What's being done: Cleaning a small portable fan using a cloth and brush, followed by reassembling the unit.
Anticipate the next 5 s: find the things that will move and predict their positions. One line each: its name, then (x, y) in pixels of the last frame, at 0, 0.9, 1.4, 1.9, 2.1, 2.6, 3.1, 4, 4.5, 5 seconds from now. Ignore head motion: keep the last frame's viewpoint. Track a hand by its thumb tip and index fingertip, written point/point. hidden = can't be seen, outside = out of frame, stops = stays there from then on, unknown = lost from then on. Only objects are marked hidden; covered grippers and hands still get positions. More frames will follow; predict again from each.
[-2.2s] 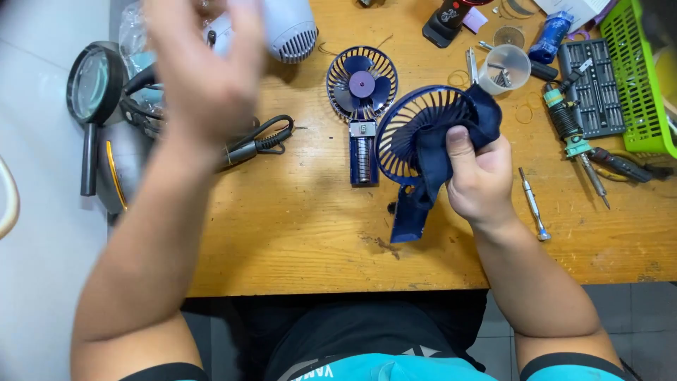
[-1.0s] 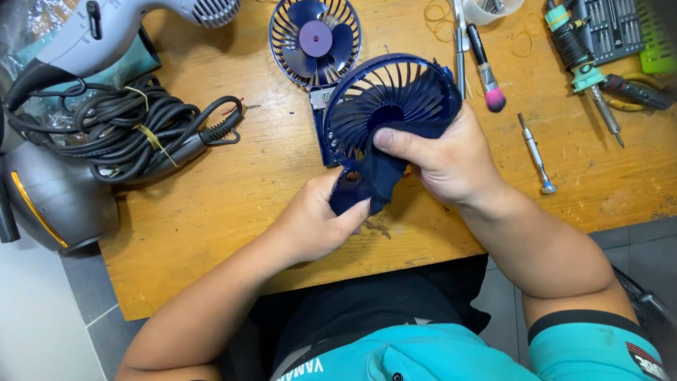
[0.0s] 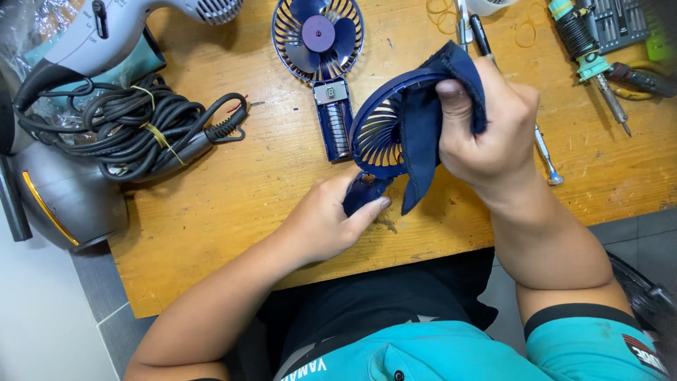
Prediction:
navy fan grille cover with handle: (400, 129) (355, 102) (354, 93) (365, 98) (374, 102) (394, 112) (389, 110) (397, 112) (408, 125) (382, 109)
dark blue cloth: (432, 114) (388, 109) (539, 80) stops
pink-bristled brush: (481, 40) (481, 40) (481, 40) (472, 65) (469, 74) (391, 147) (375, 153) (410, 141) (451, 140) (441, 122)
left hand: (386, 201)/(383, 186) (363, 201)/(356, 174) (321, 151)/(369, 151) (329, 145)/(384, 155) (334, 148)/(382, 163) (352, 172)/(377, 187) (352, 173)/(375, 189) (360, 178)/(379, 191) (370, 189)/(388, 190) (365, 185)/(383, 193)
right hand: (446, 85)/(442, 85) (350, 221)/(338, 150) (518, 56)/(562, 13) (521, 34)/(533, 39) (453, 63)/(474, 54) (394, 152)/(410, 132) (384, 159)/(395, 140) (405, 155)/(423, 133) (446, 141)/(465, 121) (433, 133)/(452, 117)

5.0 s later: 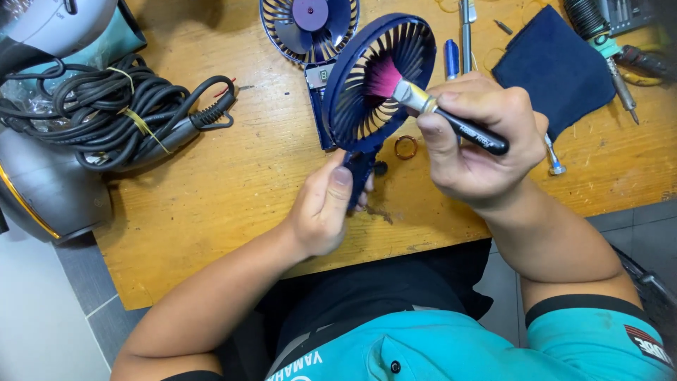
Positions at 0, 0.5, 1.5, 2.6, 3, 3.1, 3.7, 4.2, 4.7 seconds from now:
navy fan grille cover with handle: (377, 95) (373, 93) (382, 96) (384, 98) (374, 94) (371, 92) (359, 87) (361, 89) (344, 86)
pink-bristled brush: (439, 111) (455, 112) (428, 106) (469, 79) (464, 91) (467, 84) (437, 124) (440, 106) (431, 119)
left hand: (359, 177)/(377, 185) (348, 170)/(372, 181) (345, 165)/(364, 186) (338, 165)/(362, 182) (336, 167)/(366, 178) (336, 167)/(367, 174) (325, 166)/(361, 166) (333, 169)/(363, 172) (326, 172)/(359, 162)
right hand: (431, 122)/(451, 105) (444, 119)/(467, 99) (427, 108)/(433, 97) (437, 104)/(455, 79) (444, 102)/(470, 81) (438, 101)/(461, 82) (434, 127)/(444, 107) (420, 113)/(439, 94) (412, 128)/(427, 114)

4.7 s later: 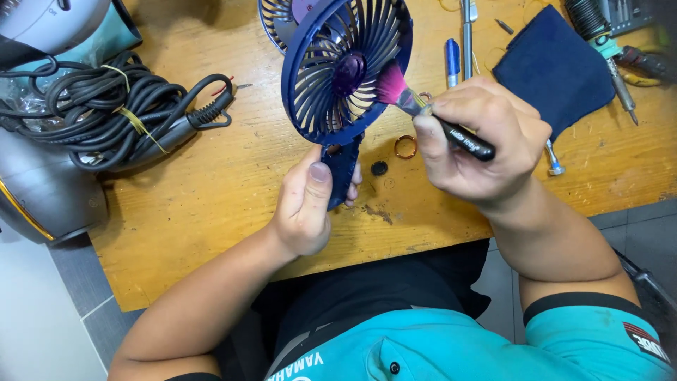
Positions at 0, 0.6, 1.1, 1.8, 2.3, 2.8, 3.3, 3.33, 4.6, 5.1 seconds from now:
navy fan grille cover with handle: (346, 85) (321, 69) (376, 93) (375, 91) (371, 87) (387, 96) (373, 90) (388, 92) (383, 94) (372, 83)
pink-bristled brush: (434, 119) (438, 135) (427, 139) (420, 141) (421, 134) (432, 143) (421, 140) (436, 141) (420, 135) (530, 93)
left hand: (328, 172)/(360, 161) (320, 162)/(355, 154) (336, 169)/(362, 172) (341, 171)/(367, 171) (341, 171)/(369, 157) (358, 180)/(384, 166) (359, 179)/(385, 175) (359, 180)/(386, 175) (355, 177)/(383, 164) (357, 165)/(348, 125)
right hand: (416, 128)/(431, 114) (418, 139)/(434, 124) (407, 142)/(421, 120) (401, 154)/(425, 130) (403, 143)/(417, 128) (420, 146)/(427, 125) (402, 157)/(418, 126) (404, 157)/(420, 125) (413, 131)/(428, 113) (507, 98)/(510, 78)

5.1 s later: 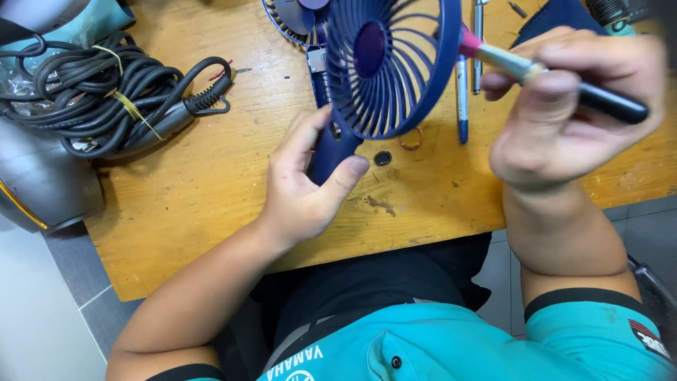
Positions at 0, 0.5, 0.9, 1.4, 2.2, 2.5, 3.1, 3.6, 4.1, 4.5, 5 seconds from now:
navy fan grille cover with handle: (379, 69) (388, 76) (358, 64) (389, 108) (319, 70) (332, 74) (347, 83) (342, 85) (344, 84) (353, 87) (351, 92)
pink-bristled brush: (550, 80) (453, 110) (437, 129) hidden hidden (480, 77) stops
small copper ring: (429, 87) (429, 87) (429, 87) (429, 87) (425, 86) (379, 124) (352, 130) (350, 127) (352, 123) (353, 130) (350, 136)
left hand: (361, 156)/(352, 114) (366, 151)/(344, 120) (364, 150)/(339, 123) (372, 173)/(346, 136) (303, 123)/(356, 99) (314, 127)/(345, 122) (354, 155)/(364, 119) (358, 158)/(366, 121) (358, 158)/(363, 116) (356, 160)/(358, 137) (355, 156)/(348, 167)
right hand: (525, 85)/(527, 65) (412, 134)/(433, 110) (425, 115)/(437, 109) (454, 92)/(476, 59) (427, 87)/(427, 75) (381, 125)/(387, 107) (365, 137)/(361, 115) (364, 133)/(357, 115) (366, 133)/(359, 117) (360, 137)/(354, 127) (361, 144)/(357, 132)

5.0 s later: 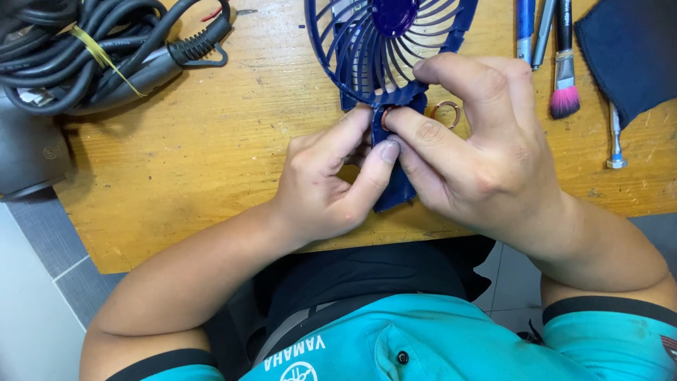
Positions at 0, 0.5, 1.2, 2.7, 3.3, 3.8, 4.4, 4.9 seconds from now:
navy fan grille cover with handle: (391, 55) (386, 59) (382, 49) (430, 90) (441, 85) (436, 87) (427, 76) (423, 56)
small copper ring: (388, 119) (385, 122) (377, 105) (395, 147) (407, 139) (407, 140) (397, 124) (406, 110)
small dark round button: hidden hidden hidden outside (434, 99) (390, 130) (379, 114) (375, 112)
left hand: (389, 143)/(377, 154) (392, 157)/(384, 140) (378, 129)/(383, 101) (399, 163)/(408, 134) (399, 144)/(394, 104) (408, 156)/(399, 116) (395, 133)/(386, 108) (391, 131)/(379, 106)
right hand: (396, 127)/(392, 111) (398, 127)/(394, 110) (402, 124)/(403, 113) outside (445, 97)/(441, 85) (434, 120)/(444, 78) (424, 158)/(397, 122) (423, 139)/(405, 102)

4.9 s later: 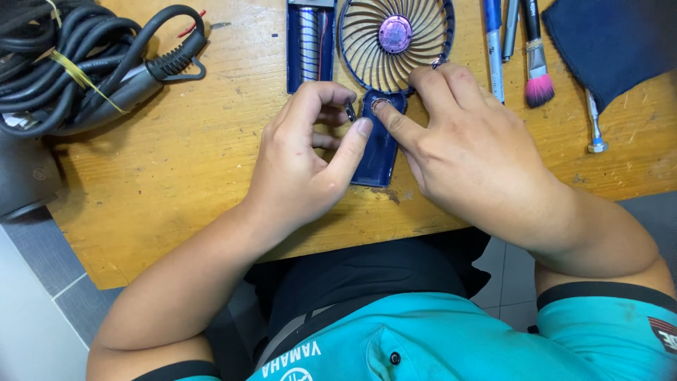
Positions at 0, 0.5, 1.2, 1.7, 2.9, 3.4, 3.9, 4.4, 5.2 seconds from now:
pink-bristled brush: (535, 47) (543, 15) (444, 112) (449, 107) (416, 121) (510, 81) (440, 97) (421, 124) (438, 78)
small dark round button: (350, 110) (366, 117) (347, 87) (357, 104) (373, 120) (366, 111) (362, 107) (362, 107) (365, 118)
left hand: (365, 127)/(352, 104) (377, 137)/(365, 107) (358, 114)/(358, 80) (375, 129)/(366, 94) (374, 126)/(367, 103) (377, 130)/(361, 102) (369, 122)/(357, 96) (353, 117)/(349, 105) (379, 131)/(345, 123)
right hand: (400, 134)/(380, 99) (541, 16)/(556, 29) (449, 84)/(462, 52) (450, 66)/(464, 41) (380, 121)/(378, 120) (566, 28)/(490, 17) (437, 94)/(436, 68) (428, 100)/(415, 85) (440, 58)/(438, 51)

